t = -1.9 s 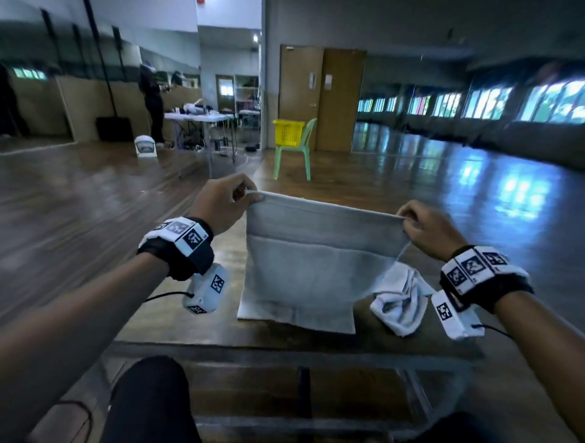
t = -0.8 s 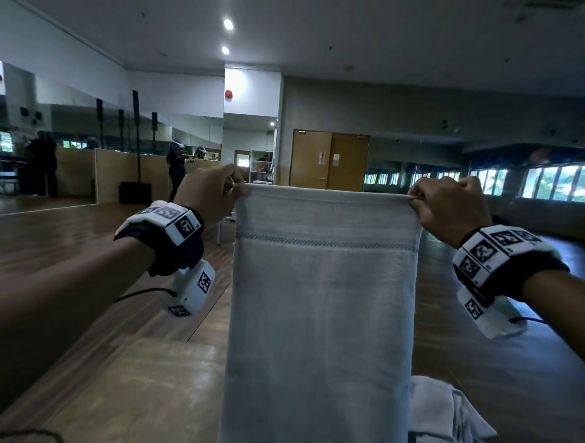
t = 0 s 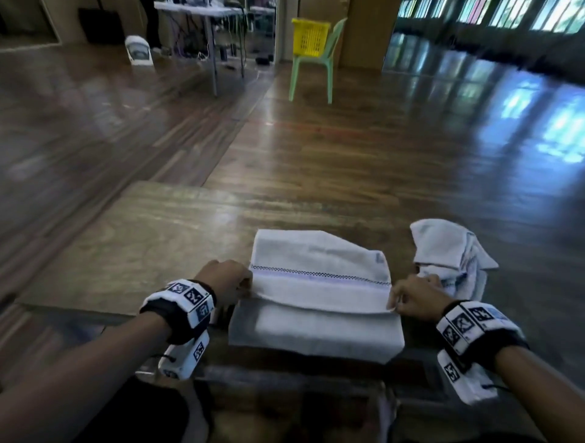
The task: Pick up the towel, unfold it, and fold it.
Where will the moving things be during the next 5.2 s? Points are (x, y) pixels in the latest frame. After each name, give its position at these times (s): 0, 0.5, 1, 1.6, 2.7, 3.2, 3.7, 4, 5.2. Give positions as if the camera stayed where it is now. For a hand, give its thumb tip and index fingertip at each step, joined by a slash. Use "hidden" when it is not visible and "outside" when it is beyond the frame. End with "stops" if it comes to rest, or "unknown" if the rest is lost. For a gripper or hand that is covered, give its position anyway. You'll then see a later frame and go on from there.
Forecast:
white towel with checkered stripe: (318, 292) (313, 282) (313, 277) (314, 280) (316, 276) (316, 278) (316, 276) (318, 280) (320, 286)
left hand: (249, 286)/(247, 284) (245, 262)/(245, 267) (248, 255)/(250, 257) (237, 302)/(241, 301) (240, 307)/(246, 302) (243, 331)/(243, 307) (237, 305)/(237, 298) (237, 302)/(235, 297) (226, 200)/(225, 194)
right hand: (394, 304)/(390, 310) (385, 289)/(376, 295) (388, 273)/(378, 273) (387, 326)/(383, 326) (398, 328)/(390, 322) (390, 346)/(391, 326) (400, 330)/(399, 322) (411, 327)/(409, 316) (453, 234)/(450, 227)

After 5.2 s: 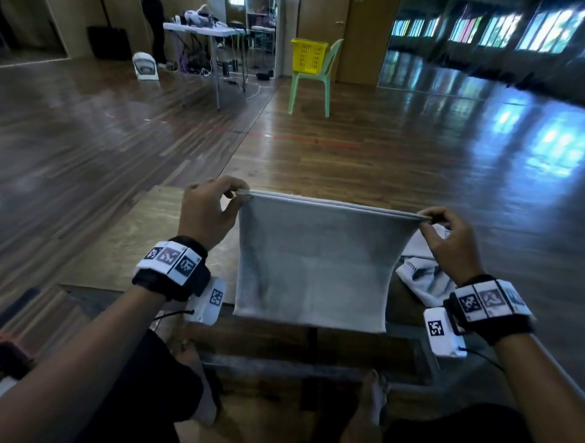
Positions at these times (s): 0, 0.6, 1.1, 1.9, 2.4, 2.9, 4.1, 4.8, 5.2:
white towel with checkered stripe: (318, 263) (311, 287) (310, 263) (309, 265) (308, 270) (307, 281) (309, 294) stops
left hand: (245, 195)/(245, 190) (244, 282)/(250, 283) (249, 256)/(250, 256) (245, 274)/(250, 273) (247, 304)/(248, 284) (234, 300)/(237, 293) (249, 257)/(246, 258) (259, 256)/(265, 253) (260, 253)/(259, 254)
right hand: (422, 223)/(419, 217) (375, 303)/(371, 300) (370, 270)/(364, 268) (380, 292)/(372, 286) (367, 311)/(370, 293) (373, 324)/(371, 307) (372, 264)/(369, 269) (362, 268)/(355, 265) (360, 262)/(359, 265)

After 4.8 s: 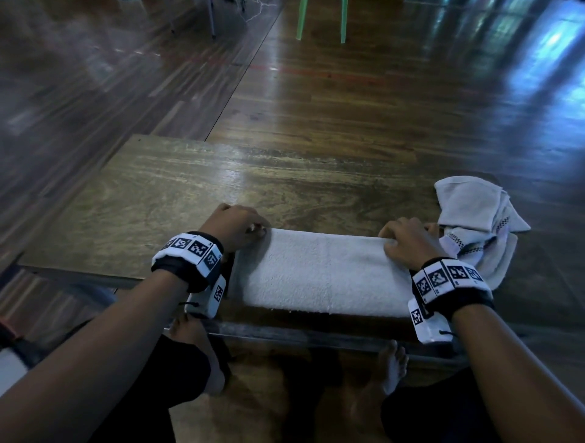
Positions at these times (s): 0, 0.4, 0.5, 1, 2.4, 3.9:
white towel with checkered stripe: (324, 273) (325, 272) (325, 272) (324, 268) (279, 245) (350, 252)
left hand: (262, 228)/(270, 223) (263, 224)/(263, 224) (263, 222)/(262, 224) (318, 262)/(321, 240) (321, 286)/(321, 270) (315, 228)/(316, 226)
right hand: (391, 242)/(381, 238) (389, 234)/(388, 238) (390, 234)/(388, 238) (332, 259)/(326, 237) (358, 248)/(359, 244) (376, 206)/(373, 198)

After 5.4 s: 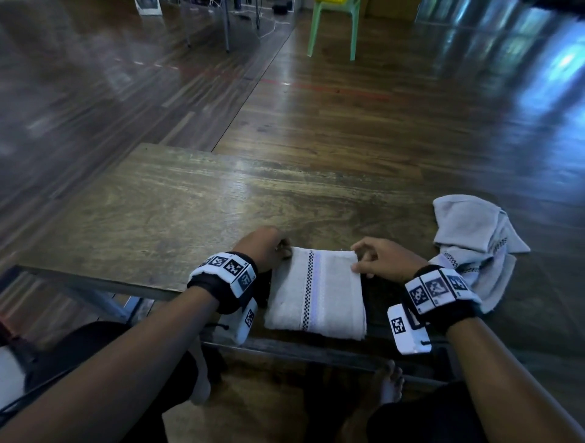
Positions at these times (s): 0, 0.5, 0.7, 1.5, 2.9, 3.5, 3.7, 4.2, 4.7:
left hand: (288, 249)/(288, 247) (283, 243)/(279, 242) (281, 244)/(277, 240) (285, 248)/(284, 247) (281, 246)/(281, 246) (322, 286)/(312, 255) (325, 282)/(310, 257) (295, 267)/(285, 241) (277, 275)/(272, 286)
right hand: (352, 269)/(351, 252) (347, 255)/(346, 250) (342, 255)/(339, 245) (342, 257)/(340, 253) (344, 248)/(345, 248) (340, 263)/(336, 256) (328, 273)/(335, 256) (338, 267)/(344, 244) (352, 270)/(356, 288)

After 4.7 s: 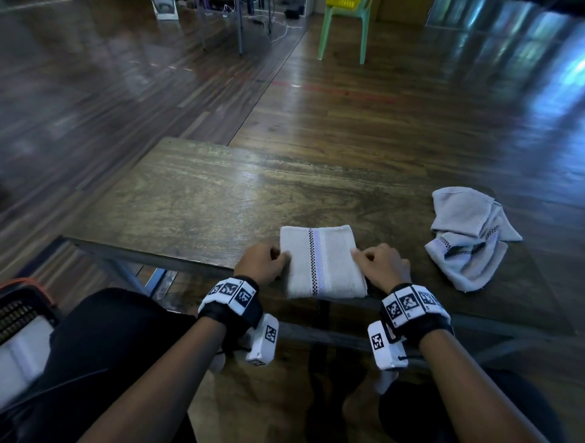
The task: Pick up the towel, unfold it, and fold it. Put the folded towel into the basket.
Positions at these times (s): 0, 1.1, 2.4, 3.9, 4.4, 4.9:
white towel with checkered stripe: (322, 261) (272, 306) outside (8, 357) outside (14, 358)
left hand: (287, 251)/(282, 261) (229, 288)/(232, 287) outside outside outside (3, 369)/outside
right hand: (354, 248)/(357, 265) (325, 290)/(319, 277) outside (28, 332)/(44, 332) (19, 338)/(21, 316) (30, 348)/(34, 325)

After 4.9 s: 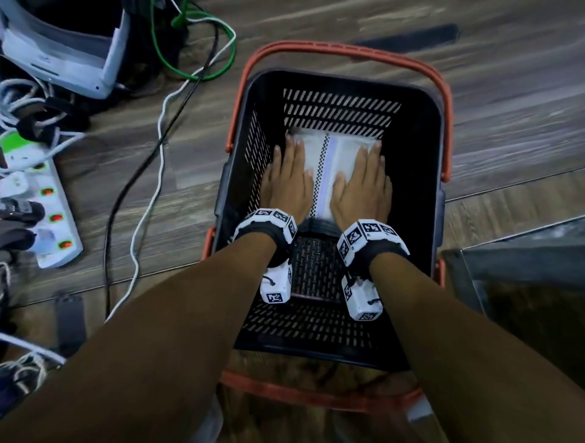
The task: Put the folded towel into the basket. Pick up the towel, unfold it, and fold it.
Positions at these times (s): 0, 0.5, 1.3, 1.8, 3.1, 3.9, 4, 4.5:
left hand: (307, 170)/(297, 141) (311, 210)/(291, 212) unknown
right hand: (343, 175)/(367, 149) (345, 233)/(363, 242) unknown

